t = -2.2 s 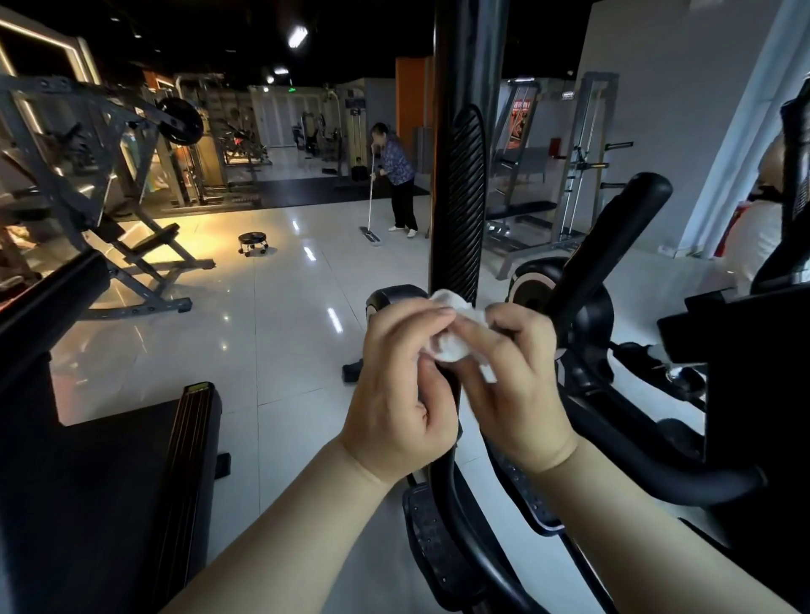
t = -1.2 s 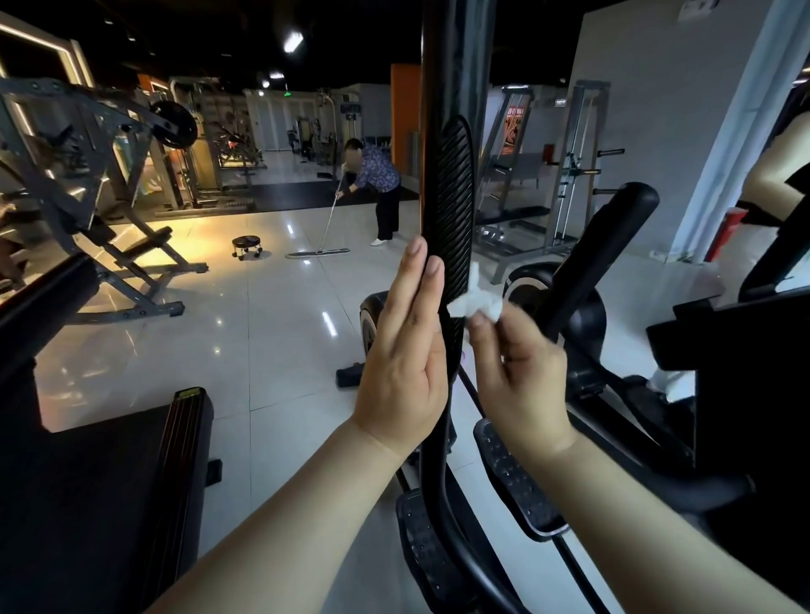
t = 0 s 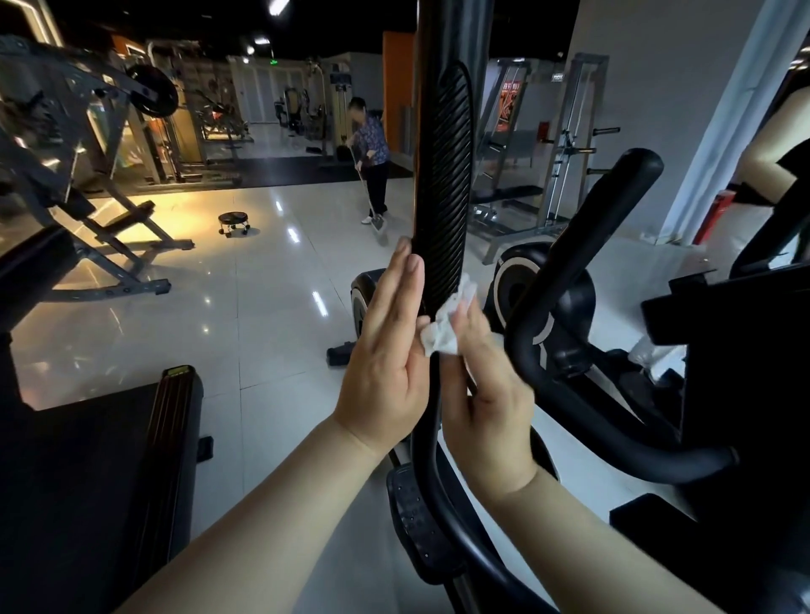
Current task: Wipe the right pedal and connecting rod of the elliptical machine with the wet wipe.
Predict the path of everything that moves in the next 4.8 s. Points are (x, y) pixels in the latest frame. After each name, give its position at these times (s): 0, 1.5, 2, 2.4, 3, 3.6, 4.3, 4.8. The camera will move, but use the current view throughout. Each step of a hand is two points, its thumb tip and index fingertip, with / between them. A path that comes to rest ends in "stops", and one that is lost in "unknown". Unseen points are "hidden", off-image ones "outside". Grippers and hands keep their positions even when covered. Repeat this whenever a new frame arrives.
white wet wipe: (447, 324) (414, 323) (409, 393) (411, 423) (409, 397) (410, 408) (417, 499) (422, 497)
left hand: (416, 310)/(405, 256) (393, 331)/(394, 308) (399, 395)/(410, 374) (414, 425)/(422, 399) (405, 397)/(426, 385) (412, 412)/(432, 398) (422, 494)/(441, 495) (421, 500)/(435, 499)
right hand: (454, 351)/(457, 309) (460, 385)/(450, 361) (461, 400)/(449, 360) (458, 421)/(444, 386) (449, 427)/(438, 390) (457, 464)/(443, 407) (469, 490)/(443, 428) (496, 553)/(458, 499)

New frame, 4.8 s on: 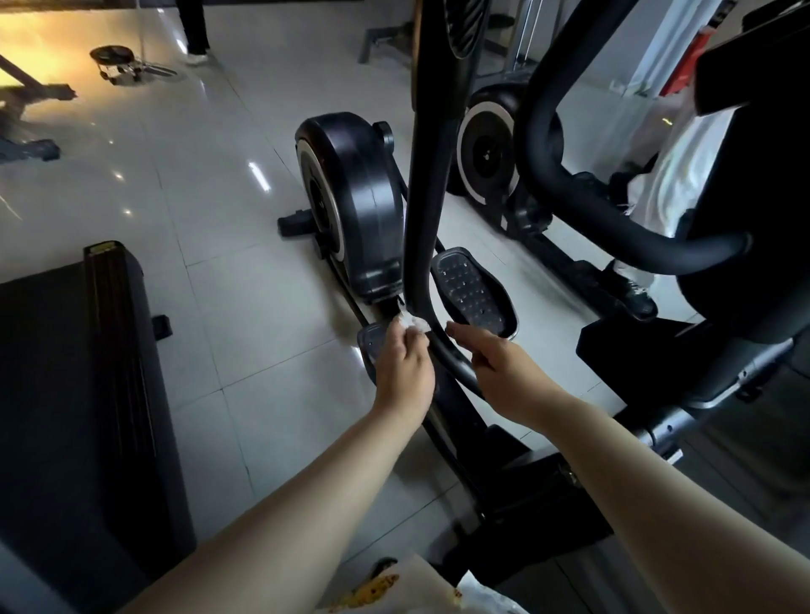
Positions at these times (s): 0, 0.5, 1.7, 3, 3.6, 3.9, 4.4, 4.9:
white wet wipe: (413, 323) (445, 373) (542, 442) (502, 413) (498, 402) (492, 392) (489, 394) (445, 356)
left hand: (411, 326)/(426, 324) (450, 372)/(465, 365) (539, 436)/(560, 435) (503, 405)/(518, 402) (503, 405)/(467, 391) (498, 389)/(484, 368) (493, 382)/(462, 374) (443, 360)/(407, 341)
right hand: (488, 364)/(448, 323) (497, 401)/(465, 353) (578, 464)/(564, 415) (536, 415)/(523, 391) (525, 409)/(511, 385) (524, 410)/(511, 384) (525, 411)/(510, 383) (503, 401)/(490, 374)

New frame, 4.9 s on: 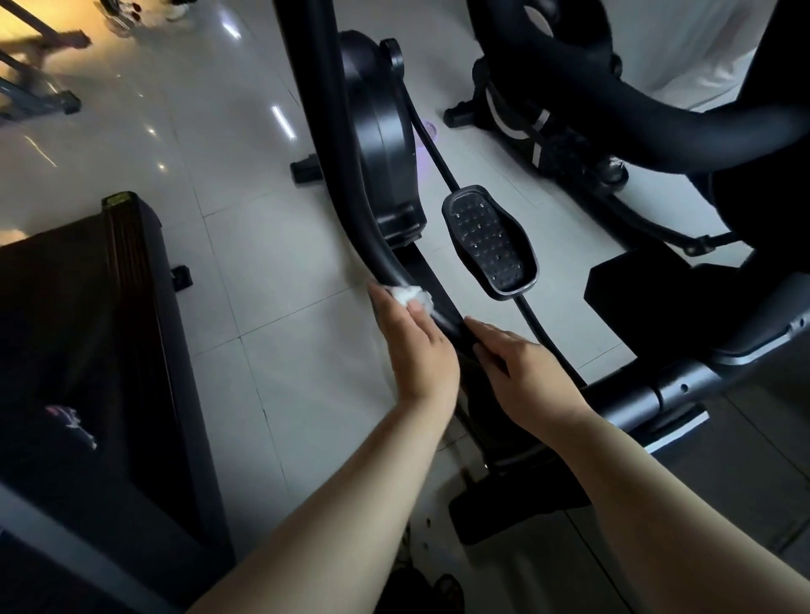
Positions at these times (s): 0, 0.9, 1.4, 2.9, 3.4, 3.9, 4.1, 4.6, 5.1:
white wet wipe: (410, 297) (337, 132) outside hidden outside outside (565, 6) (735, 105) (711, 101)
left hand: (406, 302)/(366, 281) (329, 139)/(261, 62) outside unknown
right hand: (477, 350)/(466, 319) (365, 216)/(343, 175) outside outside outside outside (561, 96)/(576, 43) (798, 174)/outside (692, 157)/(706, 112)

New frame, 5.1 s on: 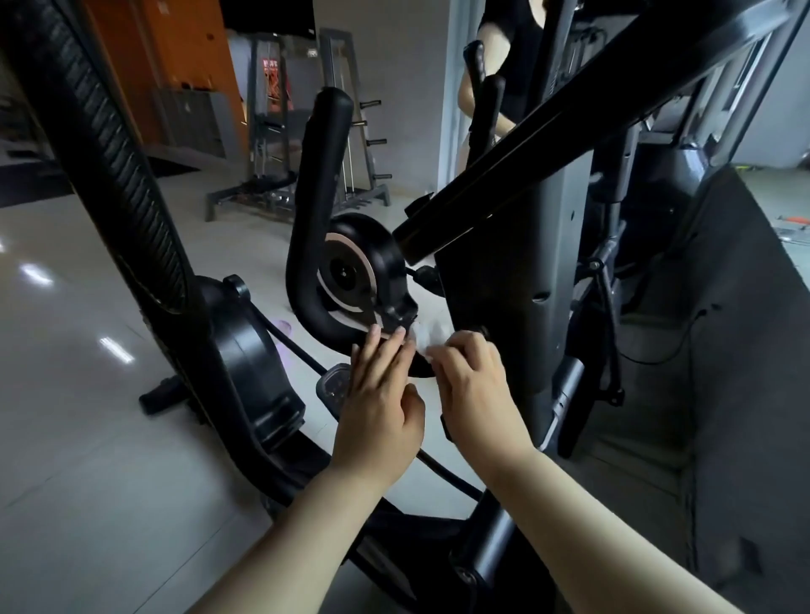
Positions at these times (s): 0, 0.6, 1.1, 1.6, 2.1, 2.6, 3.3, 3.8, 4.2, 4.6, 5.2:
white wet wipe: (434, 344) (463, 330) (440, 337) (455, 331) (454, 339) (431, 335) (400, 329) (302, 237) (278, 289) (303, 313) (367, 370)
left hand: (404, 384)/(409, 337) (404, 396)/(408, 344) (415, 364)/(422, 341) (411, 373)/(422, 339) (413, 379)/(419, 335) (399, 380)/(410, 338) (386, 381)/(410, 338) (271, 261)/(259, 228) (284, 313)/(295, 316) (305, 343)/(318, 342) (387, 386)/(399, 391)
right hand: (440, 369)/(434, 350) (455, 358)/(452, 362) (454, 351)/(444, 335) (484, 358)/(469, 328) (448, 380)/(447, 328) (419, 384)/(405, 360) (436, 346)/(423, 323) (382, 360)/(387, 342) (374, 372)/(390, 352) (371, 378)/(394, 344) (410, 401)/(377, 346)

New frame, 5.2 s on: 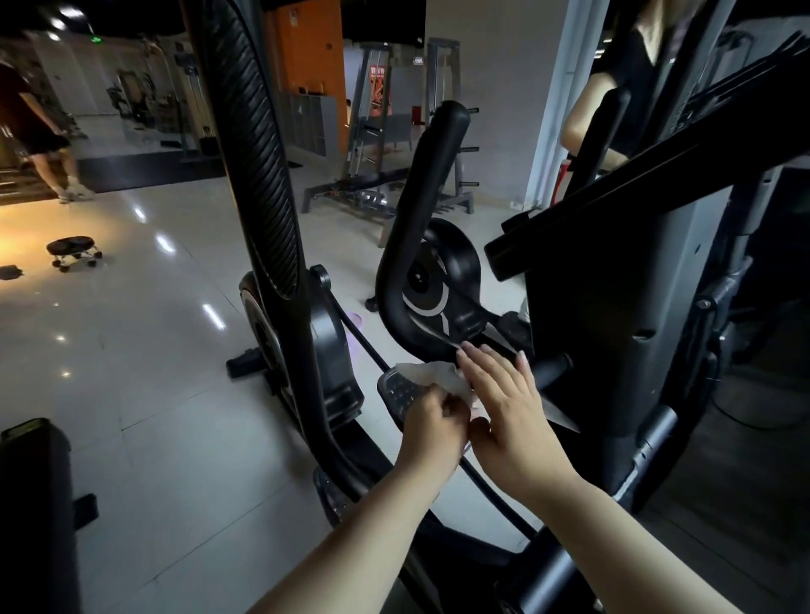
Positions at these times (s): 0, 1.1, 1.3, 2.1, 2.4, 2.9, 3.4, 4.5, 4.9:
white wet wipe: (439, 379) (475, 555) (478, 608) outside outside outside outside (398, 561) (398, 541)
left hand: (456, 398)/(468, 406) (450, 536)/(473, 535) (472, 585)/(479, 580) outside/(391, 613) outside outside outside (381, 544)/(422, 528) unknown
right hand: (481, 419)/(453, 357) (507, 504)/(495, 521) (495, 543)/(491, 549) outside/(526, 599) outside outside outside (422, 542)/(415, 515) unknown

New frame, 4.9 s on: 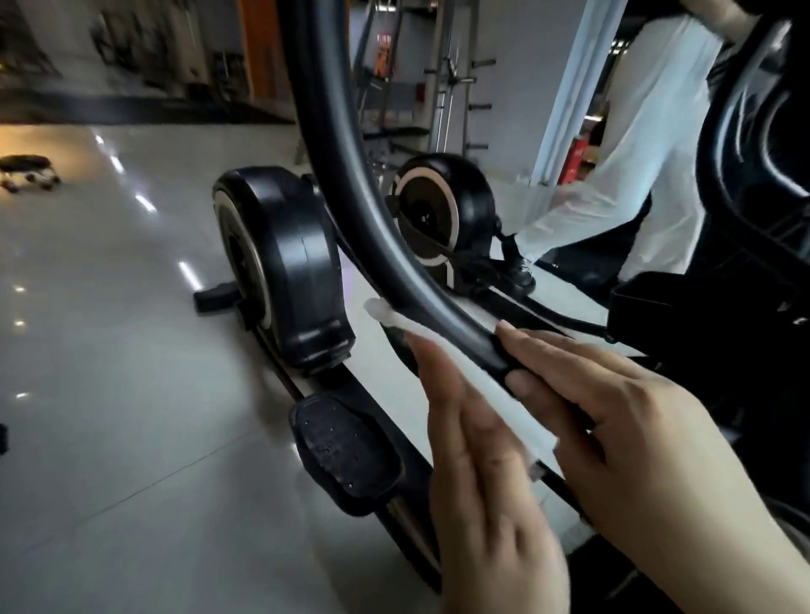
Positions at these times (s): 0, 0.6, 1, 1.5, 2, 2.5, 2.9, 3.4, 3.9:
white wet wipe: (484, 376) (472, 340) (423, 292) (453, 315) (453, 324) (477, 333) (532, 365) (510, 347) (504, 344)

